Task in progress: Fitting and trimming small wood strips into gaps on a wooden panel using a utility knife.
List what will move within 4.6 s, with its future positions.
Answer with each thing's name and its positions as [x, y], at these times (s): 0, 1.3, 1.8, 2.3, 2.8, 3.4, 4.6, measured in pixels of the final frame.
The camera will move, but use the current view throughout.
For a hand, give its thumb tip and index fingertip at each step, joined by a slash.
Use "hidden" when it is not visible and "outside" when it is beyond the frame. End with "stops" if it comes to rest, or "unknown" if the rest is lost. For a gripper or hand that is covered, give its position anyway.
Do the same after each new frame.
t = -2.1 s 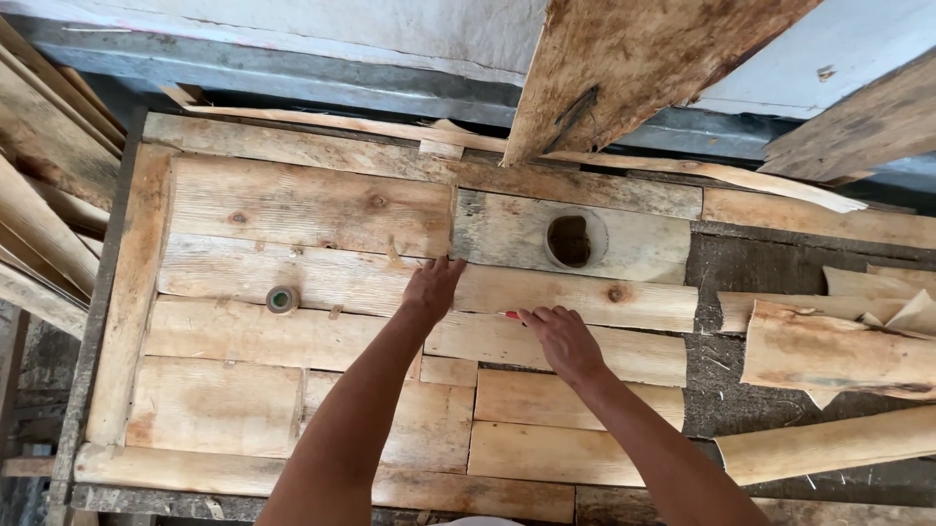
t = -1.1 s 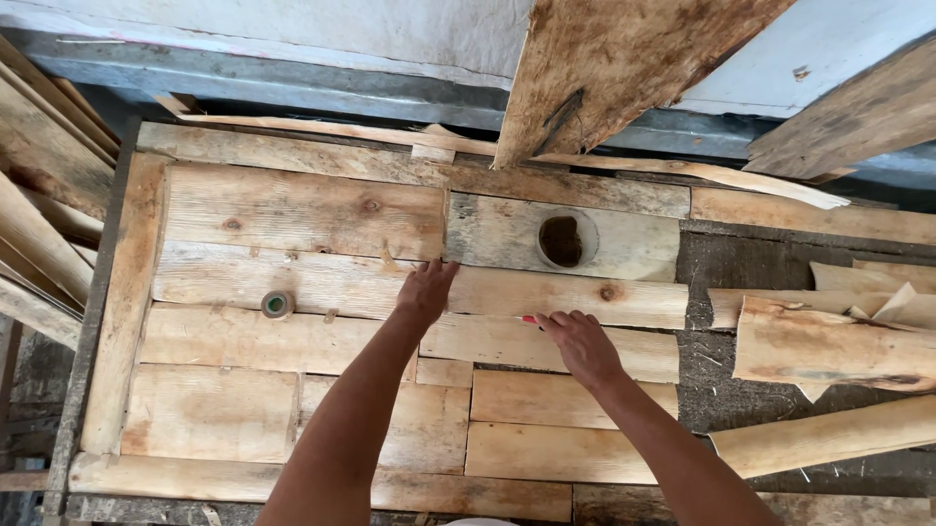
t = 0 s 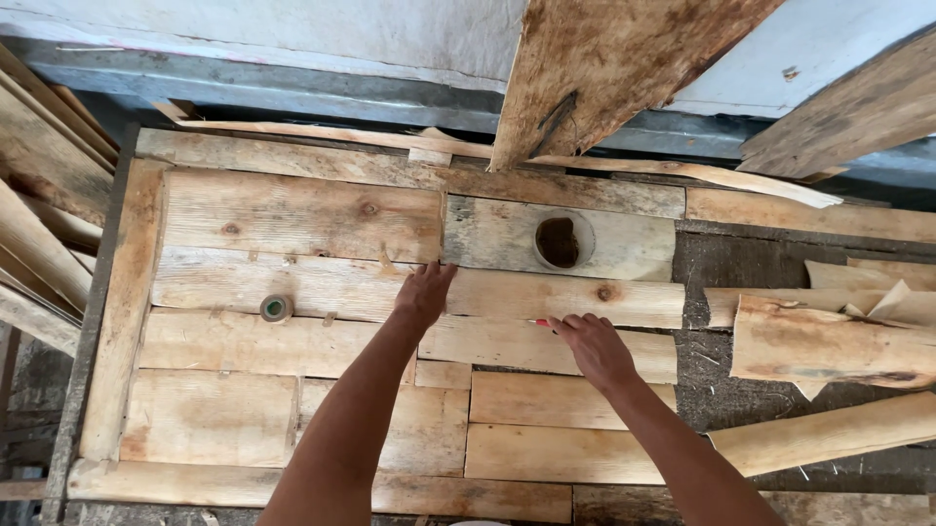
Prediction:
red utility knife: [544, 323] [444, 308] [445, 307] [446, 308] [466, 309] [523, 317] [547, 372]
plain pale veneer strip: [544, 348] [544, 348] [544, 348] [544, 348] [544, 348] [544, 348] [564, 358]
left hand: [443, 307]/[451, 268] [443, 284]/[452, 272] [441, 288]/[452, 272] [441, 284]/[452, 271] [440, 281]/[451, 272] [441, 280]/[454, 267] [441, 344]/[448, 333]
right hand: [578, 339]/[554, 315] [472, 322]/[452, 305] [473, 319]/[451, 301] [476, 320]/[454, 304] [494, 321]/[473, 306] [554, 332]/[531, 312] [549, 384]/[554, 364]

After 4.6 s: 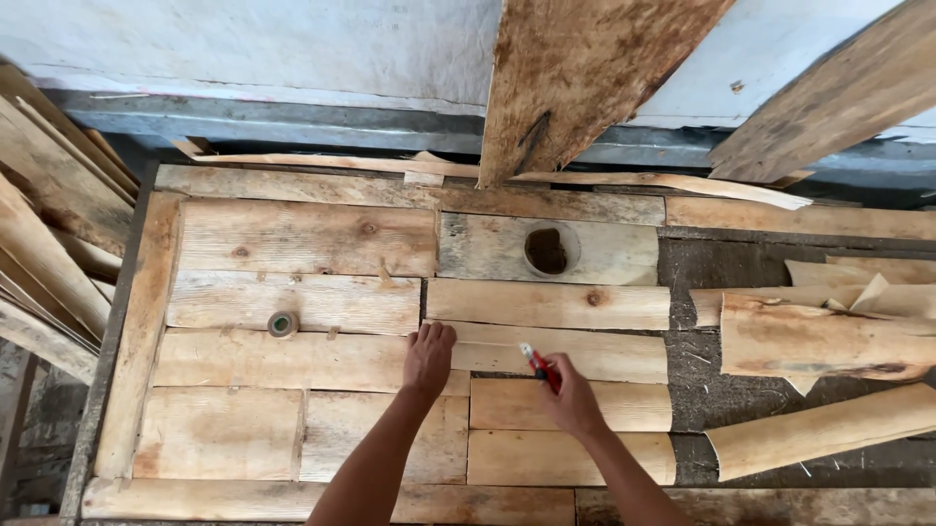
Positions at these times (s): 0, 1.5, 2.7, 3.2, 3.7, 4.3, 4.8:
red utility knife: [543, 368] [510, 325] [539, 331] [561, 335] [546, 336] [542, 345] [537, 346]
plain pale veneer strip: [556, 351] [555, 348] [528, 347] [545, 343] [535, 342] [532, 342] [548, 340]
thin veneer offcut sliver: [480, 345] [382, 337] [384, 325] stops
left hand: [443, 348]/[449, 338] [430, 324]/[420, 297] [435, 331]/[427, 298] [432, 341]/[441, 313] [455, 354]/[440, 317] [460, 358]/[449, 328] [434, 349]/[444, 330]
right hand: [545, 379]/[549, 360] [512, 336]/[511, 318] [547, 337]/[545, 324] [571, 345]/[563, 333] [537, 368]/[553, 327] [538, 365]/[550, 325] [538, 357]/[543, 328]

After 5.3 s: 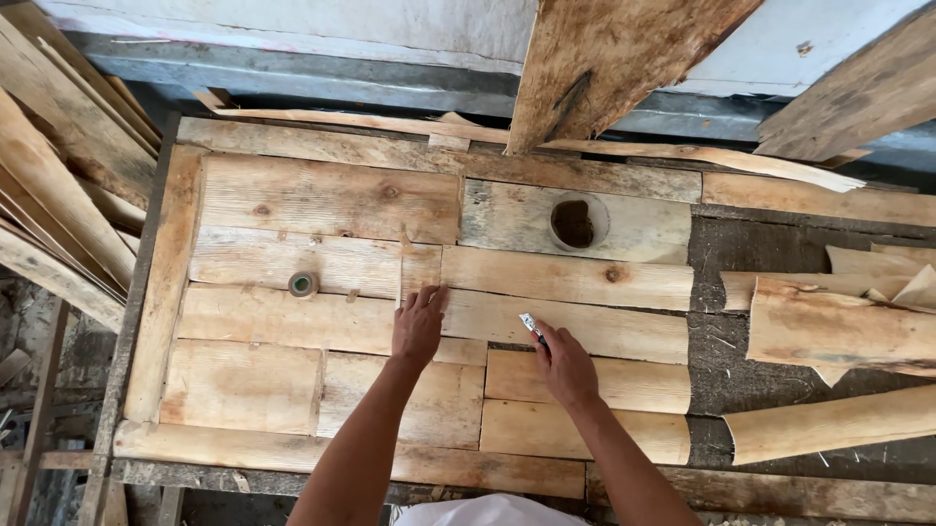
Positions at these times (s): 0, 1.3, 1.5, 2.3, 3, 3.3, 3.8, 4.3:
red utility knife: [537, 335] [506, 308] [488, 306] stops
plain pale veneer strip: [565, 324] [565, 299] stops
right hand: [537, 345]/[537, 320] [509, 326]/[516, 301] [496, 328]/[497, 301] [536, 242]/[561, 224] [465, 253]/[464, 219] [470, 222]/[476, 213] [453, 244]/[475, 220] [447, 260]/[469, 223]

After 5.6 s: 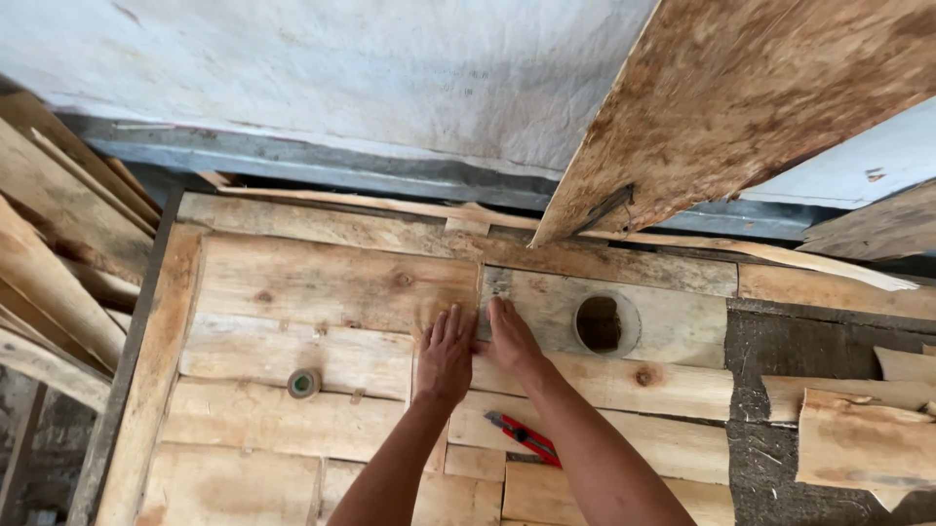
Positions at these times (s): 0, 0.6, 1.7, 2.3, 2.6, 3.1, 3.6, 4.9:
left hand: [466, 347]/[470, 311] [469, 347]/[466, 317] [468, 345]/[462, 321] [471, 352]/[461, 319] [471, 356]/[463, 319] [474, 360]/[463, 317] [473, 364]/[462, 318] [413, 345]/[400, 336]
right hand: [473, 345]/[492, 313] [472, 304]/[496, 309] [467, 319]/[505, 300] [475, 333]/[501, 307] [477, 335]/[501, 295] [477, 349]/[500, 290] [470, 359]/[494, 291] [489, 341]/[494, 338]

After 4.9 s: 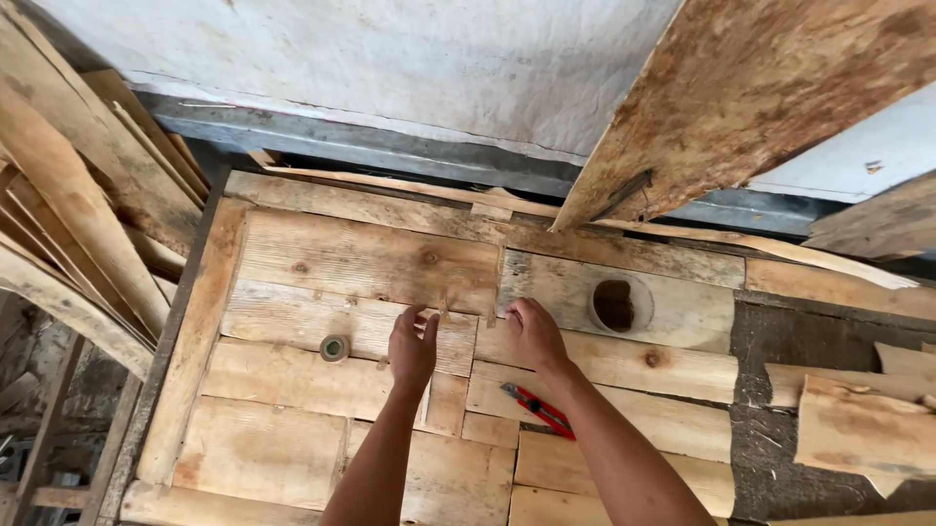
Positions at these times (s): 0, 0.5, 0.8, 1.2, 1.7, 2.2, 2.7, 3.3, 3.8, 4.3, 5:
small piece of brown paper tape: [431, 313] [455, 327] [525, 389] [550, 409] [600, 369] [609, 358] [604, 365] [602, 359] [619, 326] [617, 307] [610, 310]
left hand: [435, 315]/[424, 307] [459, 324]/[460, 324] [520, 396]/[519, 389] [547, 415]/[541, 415] [591, 371]/[590, 371] [593, 364]/[594, 361] [597, 366]/[596, 362] [588, 356]/[597, 352] [608, 323]/[603, 322] [595, 302]/[598, 297] [592, 307]/[593, 300]
right hand: [507, 315]/[512, 313] [534, 363]/[536, 362] [535, 374]/[531, 373] [559, 403]/[558, 405] [615, 367]/[607, 371] [625, 354]/[616, 356] [613, 371]/[608, 365] [613, 367]/[605, 357] [629, 328]/[631, 317] [634, 304]/[638, 290] [600, 305]/[638, 302]

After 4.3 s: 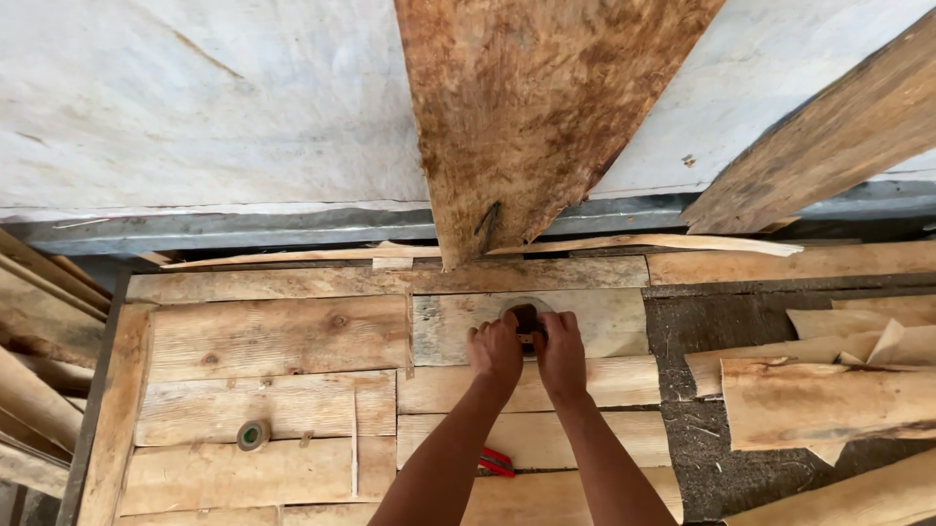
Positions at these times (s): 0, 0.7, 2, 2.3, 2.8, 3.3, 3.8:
plastic cup with brown sponge: [526, 317] [532, 323] [527, 325] [473, 327] [369, 332] stops
small piece of brown paper tape: [526, 338] [529, 339] [519, 333] [438, 333] [394, 340] [481, 307] [529, 303]
left hand: [509, 335]/[511, 330] [510, 340]/[510, 333] [507, 340]/[504, 322] [433, 348]/[424, 332] [384, 357]/[381, 346] [474, 323]/[476, 322] [519, 305]/[522, 305]
right hand: [539, 332]/[539, 318] [519, 336]/[558, 325] [546, 325]/[552, 329] [503, 321]/[505, 329] [406, 333]/[413, 334] [508, 303]/[509, 303] [538, 292]/[536, 301]

